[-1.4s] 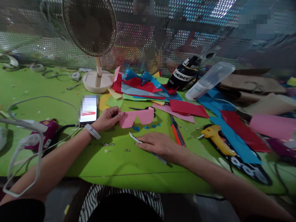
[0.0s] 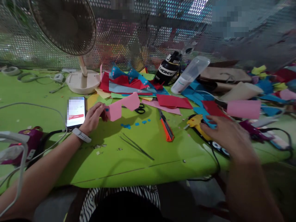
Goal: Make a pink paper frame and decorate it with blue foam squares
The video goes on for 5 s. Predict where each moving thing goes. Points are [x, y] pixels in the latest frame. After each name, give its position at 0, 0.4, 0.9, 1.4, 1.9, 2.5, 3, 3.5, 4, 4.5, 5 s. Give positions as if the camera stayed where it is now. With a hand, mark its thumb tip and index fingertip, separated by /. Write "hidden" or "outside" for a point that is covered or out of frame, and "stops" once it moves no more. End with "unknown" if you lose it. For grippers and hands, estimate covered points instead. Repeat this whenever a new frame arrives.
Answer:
pink paper glasses frame: [123, 104] [124, 108] [123, 111] [125, 113] [126, 114] [126, 114] [126, 114] [126, 114] [125, 111] stops
yellow hot glue gun: [200, 126] [199, 125] [201, 111] [130, 127] [131, 127] [131, 127] [131, 128] [132, 128] [186, 120] [200, 131] [203, 132]
left hand: [105, 105]/[106, 113] [105, 112]/[107, 113] [108, 115]/[108, 115] [108, 117]/[109, 117] [109, 118]/[111, 118] [109, 119]/[111, 118] [109, 119]/[111, 118] [109, 119]/[110, 118] [109, 115]/[110, 115] stops
right hand: [199, 123]/[201, 120] [195, 130]/[200, 127] [191, 118]/[187, 115] [127, 136]/[134, 131] [127, 136]/[136, 132] [128, 136]/[137, 132] [128, 136]/[137, 132] [129, 138]/[135, 130] [182, 126]/[188, 123] [188, 131]/[191, 131] [149, 148]/[145, 142]

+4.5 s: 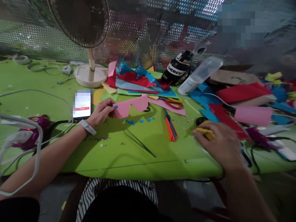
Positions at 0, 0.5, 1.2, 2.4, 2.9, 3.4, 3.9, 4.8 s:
metal tweezers: [141, 144] [143, 141] [156, 119] [155, 119] [155, 119] [159, 116] [141, 112] [142, 112]
small blue foam square: [133, 123] [133, 123] [133, 123] [133, 123] [134, 123] [131, 117] [120, 113] [120, 113]
left hand: [114, 108]/[115, 108] [114, 109]/[115, 109] [114, 108]/[115, 108] [115, 108]/[116, 109] [115, 109]/[116, 109] [115, 109]/[116, 109] [115, 110]/[116, 110] [123, 114]/[118, 111]
right hand: [193, 131]/[196, 131] [152, 144]/[149, 138] [145, 127]/[144, 127] [144, 122]/[141, 121] [145, 121]/[143, 120] [145, 119]/[142, 115] [132, 113]/[128, 112] [132, 114]/[128, 113]

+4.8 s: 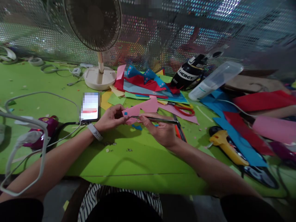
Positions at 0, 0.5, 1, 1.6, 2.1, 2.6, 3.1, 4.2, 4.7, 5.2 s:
pink paper glasses frame: [140, 109] [140, 107] [141, 104] [141, 103] [142, 103] [142, 103] [142, 105] [143, 109] [143, 114] [143, 115]
metal tweezers: [154, 120] [157, 119] [160, 113] [158, 110] [160, 109] [160, 109] [163, 110] [162, 110] [164, 111] [157, 105]
small blue foam square: [129, 118] [129, 116] [129, 115] [130, 115] [130, 116] [131, 116] [130, 116] [129, 119] [130, 122] [136, 116]
left hand: [131, 119]/[126, 115] [131, 117]/[126, 115] [131, 116]/[125, 114] [130, 117]/[126, 115] [130, 117]/[126, 115] [130, 118]/[126, 115] [131, 120]/[125, 114] [131, 120]/[125, 116] [132, 125]/[126, 119] [128, 111]/[125, 107]
right hand: [142, 120]/[138, 118] [144, 118]/[140, 117] [146, 113]/[145, 113] [148, 108]/[144, 109] [149, 108]/[144, 109] [149, 108]/[145, 109] [152, 107]/[149, 108] [152, 110]/[150, 110] [154, 110]/[150, 100] [150, 110]/[144, 101]

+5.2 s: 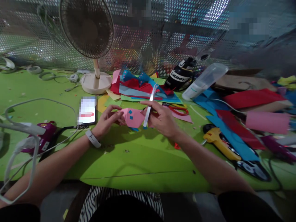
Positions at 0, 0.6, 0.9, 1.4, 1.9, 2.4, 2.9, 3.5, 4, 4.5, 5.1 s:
pink paper glasses frame: [137, 117] [138, 116] [138, 115] [139, 109] [138, 108] [137, 107] [138, 107] [138, 108] [130, 107] [131, 109] [132, 100]
metal tweezers: [150, 107] [149, 107] [149, 108] [152, 114] [153, 110] [154, 109] [154, 110] [154, 111] [141, 147] [139, 147] [139, 147]
yellow hot glue gun: [220, 142] [220, 142] [220, 142] [220, 142] [220, 142] [220, 142] [220, 142] [220, 142] [220, 142] [220, 142] [219, 135]
small blue foam square: [131, 118] [130, 116] [131, 116] [126, 111] [126, 111] [126, 111] [127, 112] [127, 112] [118, 107] [119, 107] [120, 103]
left hand: [123, 114]/[121, 110] [125, 114]/[128, 117] [128, 120]/[126, 119] [126, 117]/[125, 115] [125, 116]/[124, 116] [126, 117]/[124, 117] [126, 117]/[125, 117] [125, 117]/[124, 116] [116, 111]/[114, 110] [117, 110]/[115, 110] [119, 109]/[116, 109]
right hand: [144, 112]/[138, 104] [142, 112]/[138, 104] [143, 111]/[138, 102] [144, 114]/[144, 114] [148, 109]/[147, 108] [149, 108]/[148, 107] [148, 109]/[146, 109] [147, 110]/[146, 111] [139, 147]/[131, 148] [173, 127]/[167, 123] [183, 118]/[181, 116]

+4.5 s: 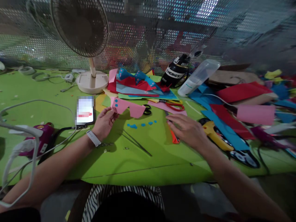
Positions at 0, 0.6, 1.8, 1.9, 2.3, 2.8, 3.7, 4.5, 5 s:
pink paper glasses frame: [129, 107] [129, 98] [133, 99] [135, 100] [137, 101] [139, 101] [138, 101] stops
yellow hot glue gun: [215, 134] [213, 128] [179, 115] [177, 115] [146, 118] [146, 119] [145, 120] [202, 123] [221, 135]
small blue foam square: [117, 105] [117, 102] [120, 103] [121, 103] [123, 105] [124, 105] [125, 105] [123, 104] [122, 104]
left hand: [115, 109]/[112, 109] [117, 108]/[114, 107] [120, 110]/[116, 110] [120, 110]/[116, 110] [121, 112]/[118, 111] [122, 113]/[120, 112] [123, 113]/[120, 112] [122, 111]/[118, 111] [121, 111]/[118, 110]
right hand: [170, 123]/[164, 119] [179, 113]/[177, 112] unknown

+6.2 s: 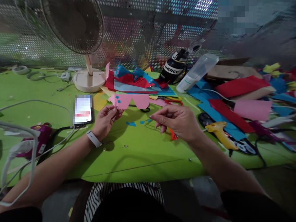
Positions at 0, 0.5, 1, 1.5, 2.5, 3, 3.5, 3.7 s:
metal tweezers: [162, 117] [164, 116] [175, 109] [172, 110] [173, 111] [173, 112] [174, 110] [172, 120]
small blue foam square: [157, 117] [157, 117] [157, 117] [157, 117] [157, 117] [157, 117] [155, 116] [145, 113]
right hand: [151, 117]/[153, 119] [153, 117]/[154, 121] [162, 109]/[161, 114] [160, 111]/[159, 114] [159, 112]/[157, 108] [160, 112]/[157, 111] [161, 110]/[159, 106] [158, 117]/[156, 111]

